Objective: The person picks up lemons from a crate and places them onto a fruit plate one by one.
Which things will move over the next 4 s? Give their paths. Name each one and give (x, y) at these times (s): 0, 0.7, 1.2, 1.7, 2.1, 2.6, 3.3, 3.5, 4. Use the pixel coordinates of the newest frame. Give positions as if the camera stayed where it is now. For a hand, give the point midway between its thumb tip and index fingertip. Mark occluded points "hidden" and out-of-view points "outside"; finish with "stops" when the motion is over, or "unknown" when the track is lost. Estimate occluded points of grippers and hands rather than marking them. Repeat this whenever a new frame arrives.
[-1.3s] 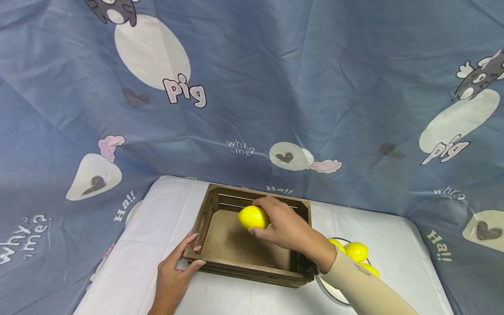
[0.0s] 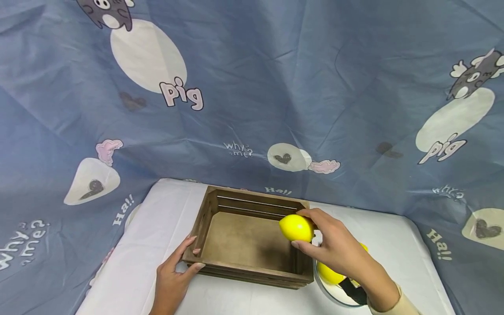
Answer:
yellow lemon: (297, 228) (323, 240) (345, 256) (358, 273) (362, 281) (355, 287) (354, 290) (354, 290) hidden
right hand: (290, 230) (316, 241) (336, 254) (348, 271) (354, 279) (350, 285) (350, 291) (350, 291) unknown

